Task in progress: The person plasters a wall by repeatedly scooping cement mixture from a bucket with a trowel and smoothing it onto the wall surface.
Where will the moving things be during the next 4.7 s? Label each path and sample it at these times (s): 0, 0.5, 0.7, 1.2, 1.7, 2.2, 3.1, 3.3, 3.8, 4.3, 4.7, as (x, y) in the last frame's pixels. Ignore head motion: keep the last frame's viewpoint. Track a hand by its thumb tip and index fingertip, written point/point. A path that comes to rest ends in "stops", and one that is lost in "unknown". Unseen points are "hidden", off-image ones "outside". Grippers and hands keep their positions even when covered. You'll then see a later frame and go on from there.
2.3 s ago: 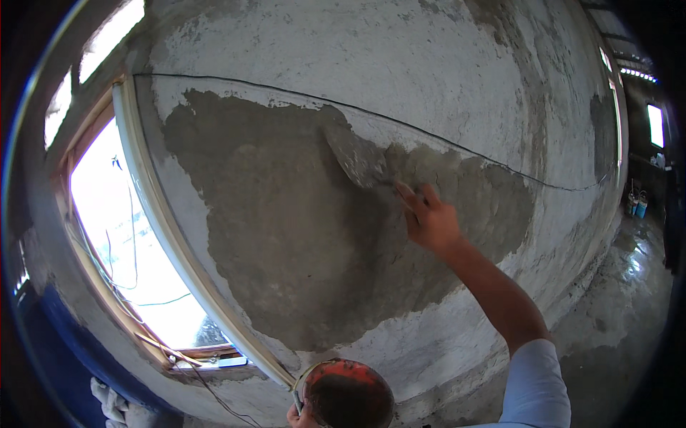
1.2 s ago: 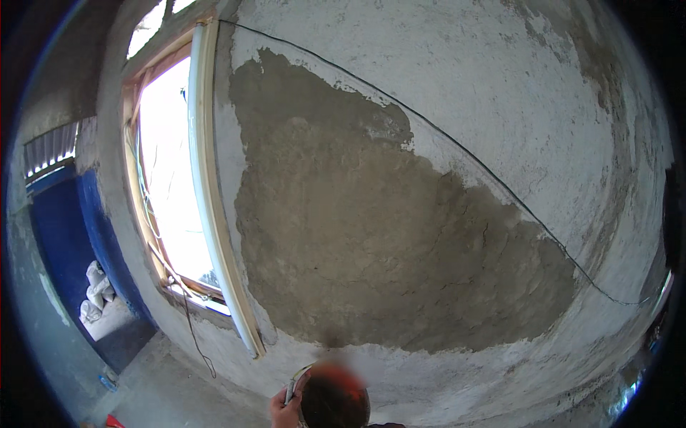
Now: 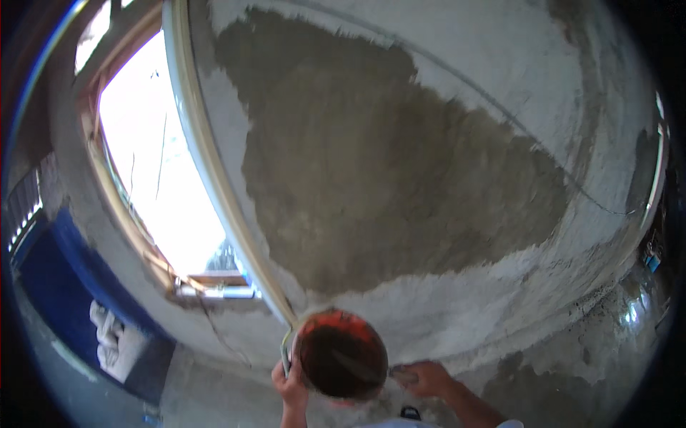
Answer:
orange plastic bucket: (340, 356) (338, 345) (343, 343) (334, 332) (351, 331) (348, 330) (356, 335) (355, 337) (353, 341) (360, 343) (363, 344)
pointed metal trowel: (362, 370) (349, 356) (344, 361) (379, 317) (422, 110) (398, 100) (421, 91) (404, 85) (441, 107) (447, 103) (410, 109)
left hand: (295, 361)/(301, 361) (301, 356)/(296, 368) (310, 355)/(303, 365) (280, 341)/(286, 348) (305, 335)/(310, 342) (305, 333)/(310, 342) (314, 336)/(315, 346) (314, 338)/(317, 348) (311, 342)/(313, 354) (320, 343)/(322, 351) (322, 345)/(324, 354)
right hand: (402, 384)/(395, 368) (379, 363)/(368, 357) (365, 366)/(364, 362) (431, 326)/(412, 338) (463, 162)/(467, 132) (446, 153)/(436, 129) (466, 152)/(462, 122) (451, 142)/(441, 115) (475, 167)/(474, 139) (484, 163)/(482, 134) (461, 166)/(454, 137)

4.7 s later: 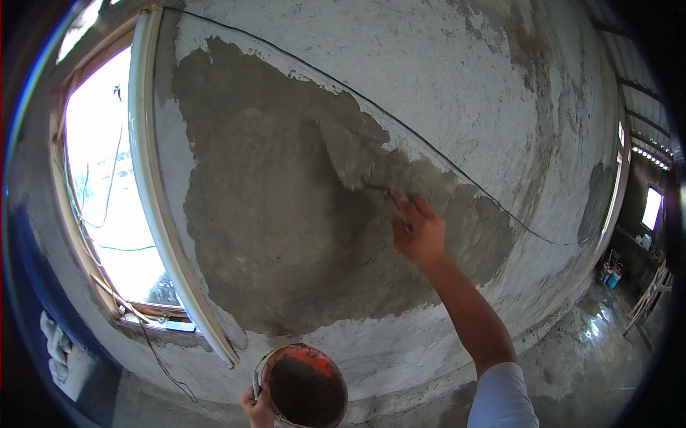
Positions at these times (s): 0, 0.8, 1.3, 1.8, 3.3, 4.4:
orange plastic bucket: (304, 386) (300, 385) (301, 387) (304, 386) (280, 379) (307, 376)
pointed metal trowel: (350, 163) (355, 128) (387, 147) (378, 147) (288, 397) (380, 163)
left hand: (263, 387)/(266, 395) (261, 386)/(262, 398) (261, 387)/(262, 399) (263, 384)/(264, 396) (239, 386)/(242, 397) (264, 377)/(265, 382)
right hand: (398, 219)/(392, 191) (401, 179)/(388, 156) (424, 201)/(418, 177) (420, 199)/(411, 176) (337, 398)/(337, 409) (417, 217)/(413, 193)

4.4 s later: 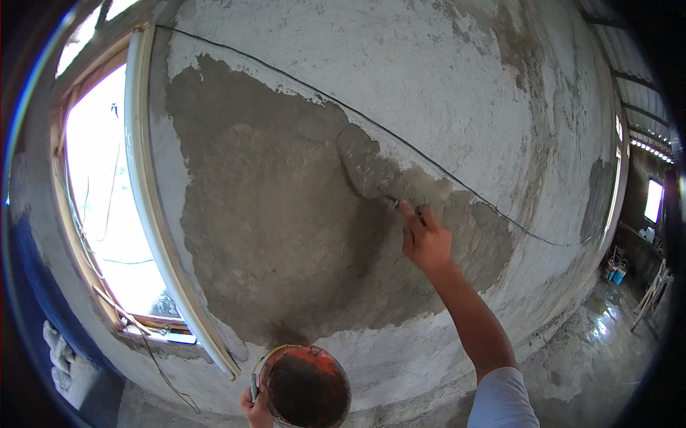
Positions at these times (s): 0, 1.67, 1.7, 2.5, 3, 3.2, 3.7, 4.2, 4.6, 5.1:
orange plastic bucket: (305, 387) (304, 401) (304, 401) (306, 399) (316, 393) (315, 393) (302, 398) (287, 411) (281, 417) (277, 414)
pointed metal trowel: (371, 173) (384, 175) (382, 177) (370, 157) (363, 162) (393, 192) (387, 202) (341, 366) outside (332, 177)
left hand: (262, 388)/(264, 393) (260, 402)/(261, 410) (260, 403)/(261, 410) (265, 400)/(266, 410) (272, 393)/(273, 401) (269, 396)/(270, 403) (258, 402)/(260, 405) (243, 411)/(246, 411) (241, 414)/(243, 414) (232, 417)/(232, 411)
right hand: (411, 226)/(405, 202) (417, 229)/(419, 202) (413, 232)/(415, 205) (408, 216)/(402, 190) (393, 223)/(387, 196) (407, 246)/(409, 221) (395, 258)/(402, 234) (365, 396)/(373, 380) outside (345, 246)/(356, 219)

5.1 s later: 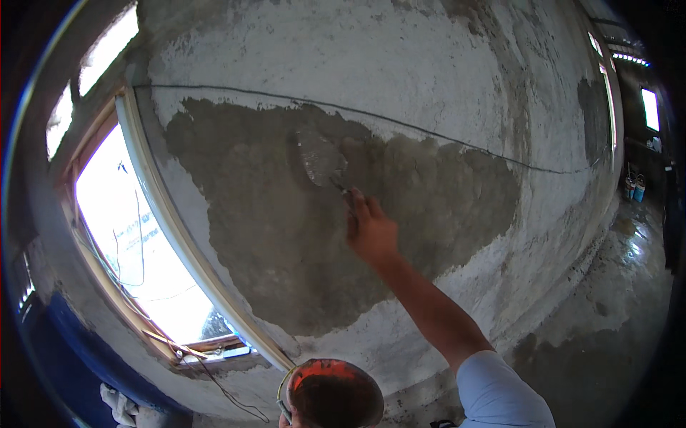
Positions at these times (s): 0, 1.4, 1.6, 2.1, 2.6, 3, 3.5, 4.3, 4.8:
orange plastic bucket: (334, 396) (343, 389) (340, 375) (345, 369) (321, 370) (315, 369) (329, 375) (353, 360) (342, 359)
pointed metal trowel: (325, 166) (394, 229) (382, 320) (391, 376) (428, 355) (383, 383) (424, 364) (363, 365) (339, 380)
left hand: (294, 408)/(292, 403) (296, 402)/(296, 398) (289, 387)/(293, 384) (289, 375)/(294, 369) (263, 382)/(268, 377) (259, 379)/(265, 376) (277, 393)/(284, 395) (325, 376)/(325, 389) (310, 375)/(310, 386)
right hand: (354, 221)/(356, 195) (416, 285)/(422, 258) (420, 347)/(417, 326) (423, 384)/(420, 372) (443, 390)/(441, 383) (420, 387)/(425, 395) (453, 382)/(456, 380) (389, 356)/(386, 357) (374, 367)/(374, 379)

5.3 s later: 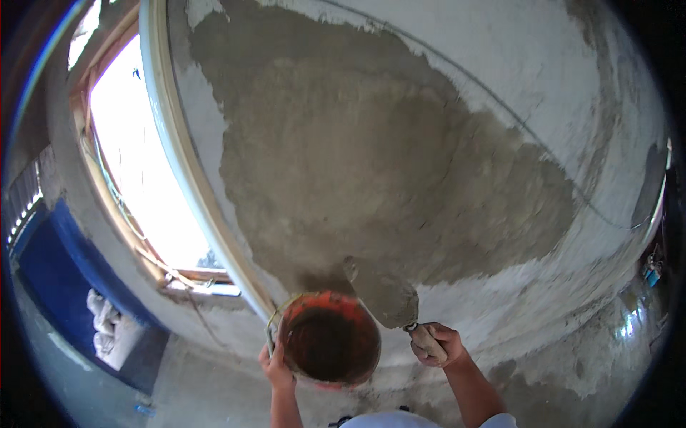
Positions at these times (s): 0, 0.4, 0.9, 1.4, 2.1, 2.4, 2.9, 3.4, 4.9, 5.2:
orange plastic bucket: (328, 340) (331, 340) (312, 343) (293, 345) (302, 342) (297, 346) (297, 346) (298, 346) (292, 344) (282, 338)
pointed metal trowel: (389, 300) (403, 124) (256, 38) (263, 41) (230, 19) (235, 51) (238, 36) (225, 27) (295, 264) (321, 364)
left hand: (277, 342)/(281, 339) (286, 338)/(292, 344) (271, 339)/(277, 344) (258, 337)/(260, 348) (265, 339)/(269, 346) (261, 343)/(266, 345) (261, 343)/(267, 344) (262, 345)/(267, 346) (251, 342)/(256, 352) (241, 333)/(248, 340)
right hand: (437, 327)/(414, 335) (461, 203)/(424, 199) (308, 86)/(299, 52) (315, 90)/(303, 55) (270, 48)/(273, 24) (285, 83)/(274, 55) (279, 69)/(277, 45) (257, 61)/(259, 43) (341, 295)/(341, 274) (362, 366)/(364, 349)

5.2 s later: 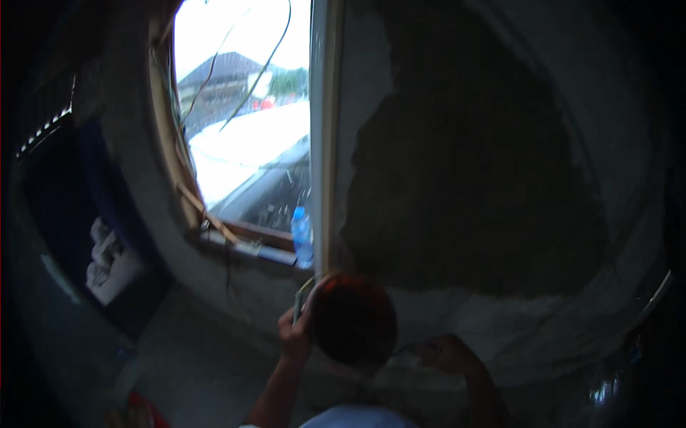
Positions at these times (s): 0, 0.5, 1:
orange plastic bucket: (353, 321) (353, 322) (367, 318)
pointed metal trowel: (377, 353) (360, 337) (354, 333)
left hand: (307, 309)/(312, 318) (317, 307)/(317, 316) (340, 310)/(324, 321)
right hand: (420, 360)/(422, 344) (384, 343)/(378, 336) (378, 336)/(372, 329)

